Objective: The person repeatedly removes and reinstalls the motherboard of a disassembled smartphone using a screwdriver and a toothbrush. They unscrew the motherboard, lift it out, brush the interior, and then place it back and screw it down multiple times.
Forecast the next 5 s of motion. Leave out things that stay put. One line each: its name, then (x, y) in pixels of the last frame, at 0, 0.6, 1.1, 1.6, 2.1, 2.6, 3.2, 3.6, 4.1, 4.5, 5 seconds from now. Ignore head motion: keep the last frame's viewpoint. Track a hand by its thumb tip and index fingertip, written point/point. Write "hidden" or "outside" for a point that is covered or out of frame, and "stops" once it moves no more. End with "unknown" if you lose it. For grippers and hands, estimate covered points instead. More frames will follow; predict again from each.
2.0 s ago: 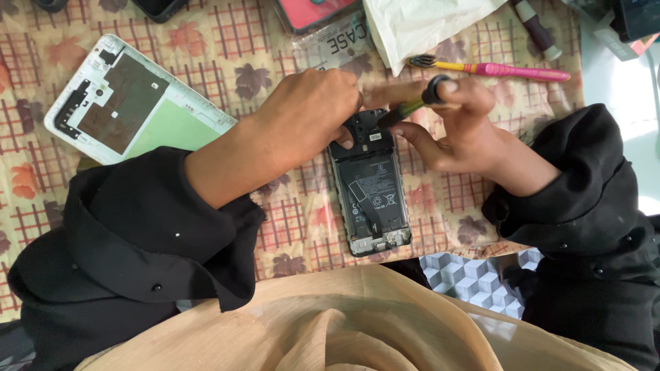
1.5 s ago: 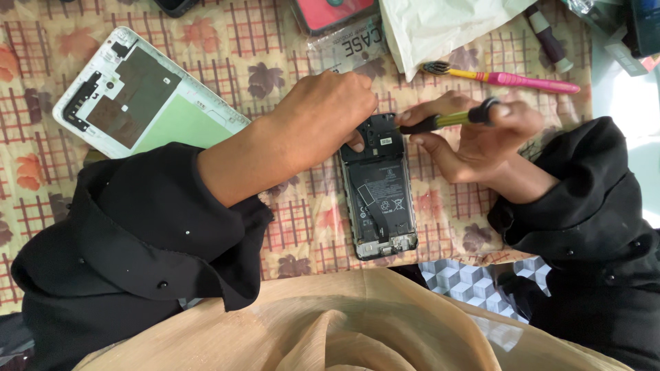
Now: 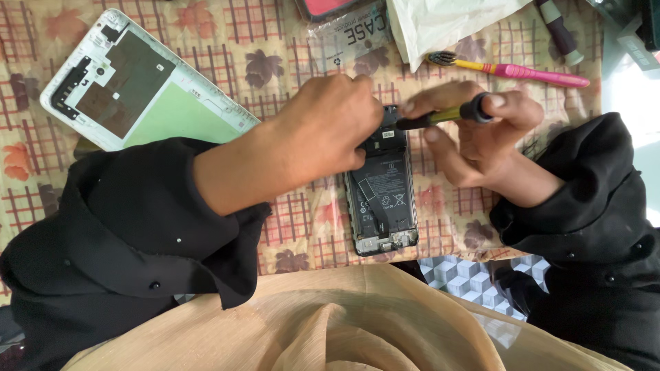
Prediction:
green and black screwdriver: (439, 116) (444, 126) (448, 126) (439, 140) (444, 135) (474, 165) (419, 251) (470, 152) (471, 170) (469, 179) (451, 168)
black plastic motherboard cover: (379, 132) (379, 132) (379, 132) (379, 132) (379, 132) (385, 137) (364, 123) (274, 72) (259, 62) stops
left hand: (351, 152)/(346, 119) (353, 148)/(348, 119) (354, 154)/(349, 108) (353, 157)/(356, 100) (358, 161)/(354, 96) (365, 151)/(367, 110) (360, 125)/(363, 95) (273, 74)/(282, 32) (336, 77)/(334, 62) (363, 133)/(359, 104) (366, 135)/(362, 105)
right hand: (424, 131)/(477, 97) (423, 138)/(494, 122) (427, 141)/(500, 120) (406, 156)/(472, 132) (402, 161)/(480, 125) (451, 176)/(490, 166) (445, 279)/(450, 312) (421, 157)/(458, 112) (431, 165)/(423, 166) (430, 175)/(424, 170) (411, 154)/(413, 149)

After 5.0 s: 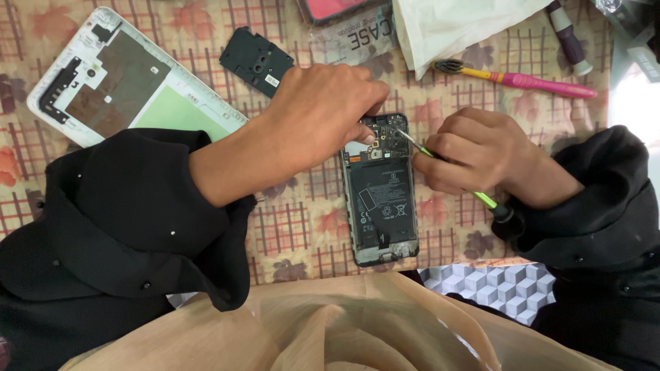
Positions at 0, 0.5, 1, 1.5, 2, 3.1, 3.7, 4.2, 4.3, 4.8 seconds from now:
green and black screwdriver: (454, 174) (447, 176) (438, 176) (445, 171) (455, 149) (531, 74) (543, 16) (531, 44) (524, 42) (575, 62)
phone motherboard: (379, 138) (379, 138) (379, 138) (379, 138) (389, 136) (268, 43) (251, 42) stops
pink and yellow toothbrush: (514, 79) (514, 79) (514, 79) (514, 79) (514, 79) (514, 79) (514, 79) (514, 79) (514, 79) (506, 49)
left hand: (368, 139)/(364, 109) (370, 140)/(365, 109) (373, 138)/(370, 107) (366, 140)/(363, 102) (363, 158)/(370, 105) (279, 41)/(250, 9) (375, 223)/(378, 156) (347, 227)/(372, 199) (359, 224)/(382, 183) (369, 218)/(385, 175)
right hand: (413, 159)/(416, 154) (423, 168)/(413, 162) (421, 169)/(410, 169) (414, 165)/(415, 160) (428, 137)/(425, 138) (499, 58)/(503, 40) (547, 37)/(568, 24) (556, 54)/(563, 39) (541, 61)/(547, 45) (516, 55)/(504, 53)

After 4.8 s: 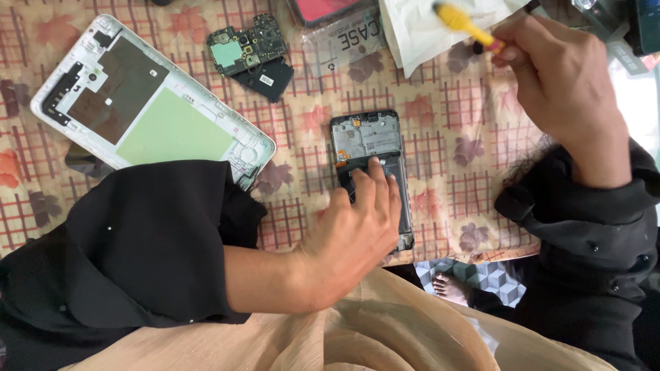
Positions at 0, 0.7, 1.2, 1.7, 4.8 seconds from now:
pink and yellow toothbrush: (499, 46) (422, 115) (430, 121) (440, 124) (462, 134)
left hand: (367, 215)/(382, 173) (346, 216)/(380, 182) (351, 225)/(382, 188) (331, 218)/(382, 187) unknown
right hand: (508, 53)/(497, 51) (443, 125)/(430, 125) (434, 124)/(423, 112) (440, 142)/(429, 119) (471, 143)/(454, 129)

